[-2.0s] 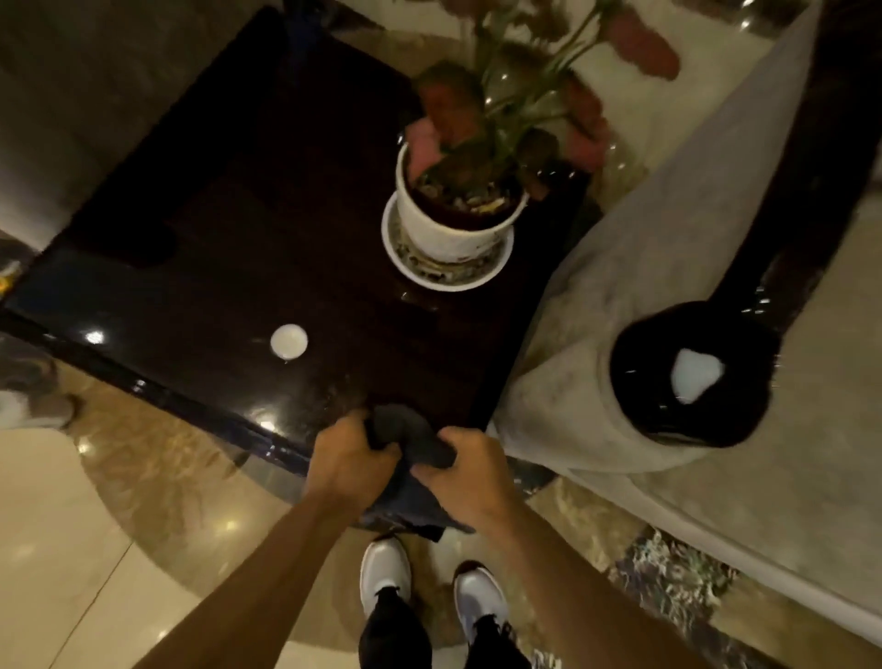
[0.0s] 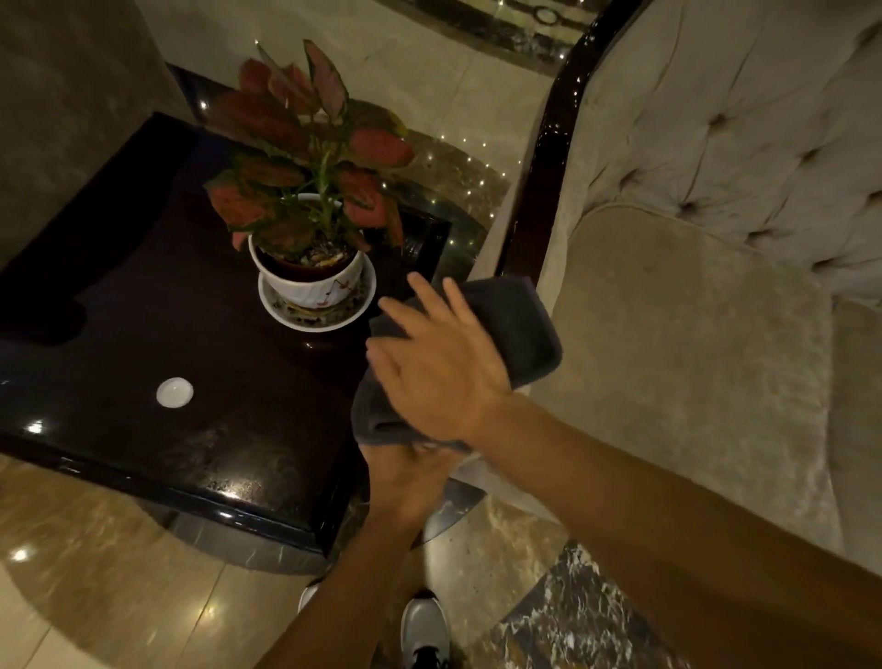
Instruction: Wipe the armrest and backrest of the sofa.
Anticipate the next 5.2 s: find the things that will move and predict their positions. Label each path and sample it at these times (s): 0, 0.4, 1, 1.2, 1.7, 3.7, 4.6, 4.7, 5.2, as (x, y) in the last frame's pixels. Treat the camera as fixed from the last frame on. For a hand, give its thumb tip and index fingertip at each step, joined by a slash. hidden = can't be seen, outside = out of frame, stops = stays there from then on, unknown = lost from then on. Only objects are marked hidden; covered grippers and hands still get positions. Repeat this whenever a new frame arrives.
dark gray rag: (462, 356) (448, 360) (476, 321) (519, 245) (524, 212) outside outside outside outside
right hand: (378, 338)/(375, 325) (394, 392)/(414, 319) (431, 295)/(432, 263) (478, 233)/(470, 215) (500, 204)/(493, 224) outside outside outside outside

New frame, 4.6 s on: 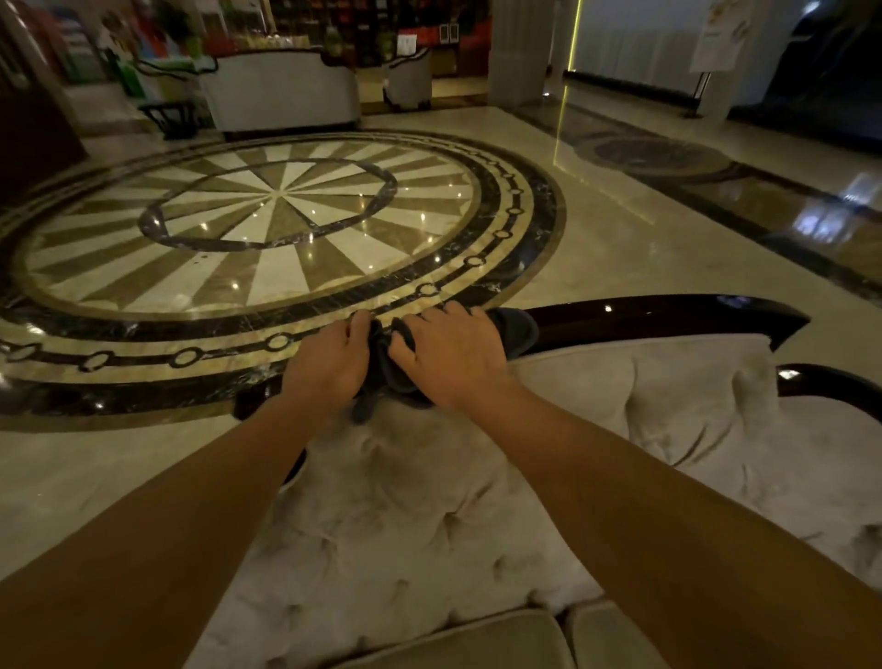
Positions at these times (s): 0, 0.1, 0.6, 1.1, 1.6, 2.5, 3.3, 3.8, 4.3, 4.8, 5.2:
dark gray rag: (441, 350) (490, 340) (667, 321) (606, 326) (759, 326) (808, 381) outside outside outside outside outside
left hand: (365, 307)/(366, 345) (411, 295)/(403, 337) (491, 302)/(471, 331) (498, 313)/(479, 323) (742, 297)/(725, 322) (825, 342)/(798, 334) (879, 392)/(843, 389) outside outside outside outside
right hand: (395, 333)/(416, 334) (450, 321)/(464, 325) (652, 289)/(650, 301) (595, 295)/(591, 301) (780, 300)/(764, 318) (795, 373)/(783, 357) outside outside outside outside outside

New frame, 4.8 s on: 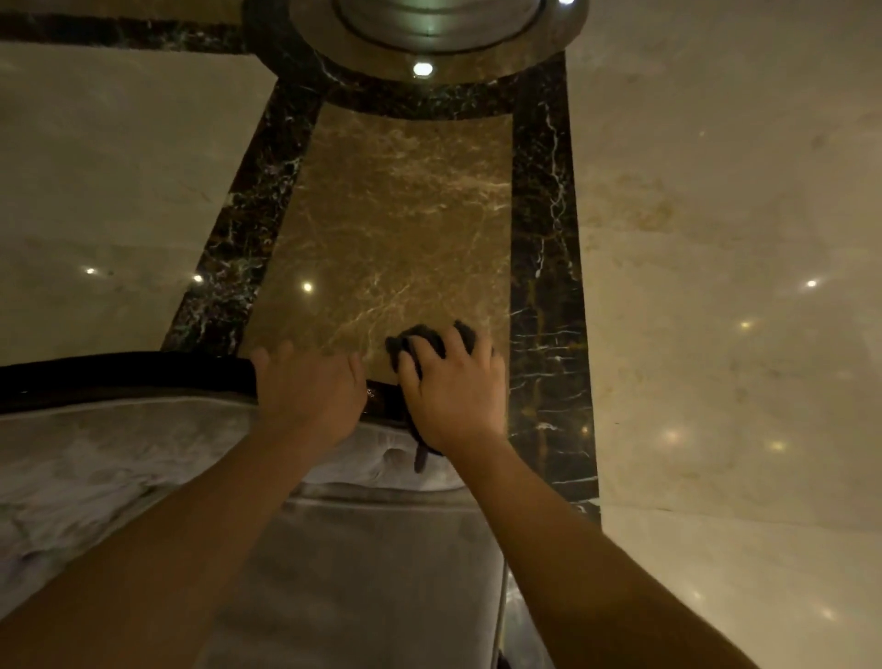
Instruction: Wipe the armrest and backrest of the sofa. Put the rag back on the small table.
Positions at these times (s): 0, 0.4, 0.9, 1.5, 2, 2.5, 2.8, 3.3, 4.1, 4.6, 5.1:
dark gray rag: (433, 375) (454, 367) (450, 374) (470, 374) (433, 386) (452, 367) (479, 399) (356, 645) hidden hidden hidden
left hand: (349, 358)/(334, 399) (356, 374)/(348, 378) (367, 372)/(347, 379) (349, 372)/(339, 381) (364, 370)/(344, 379) (359, 365)/(353, 375) (435, 388)/(393, 370) (307, 606)/(319, 599) unknown
right hand: (413, 352)/(418, 342) (432, 350)/(445, 335) (402, 386)/(415, 346) (459, 370)/(475, 343) (391, 368)/(404, 356) (407, 381)/(435, 337) (461, 385)/(483, 353) (304, 565)/(219, 590) unknown

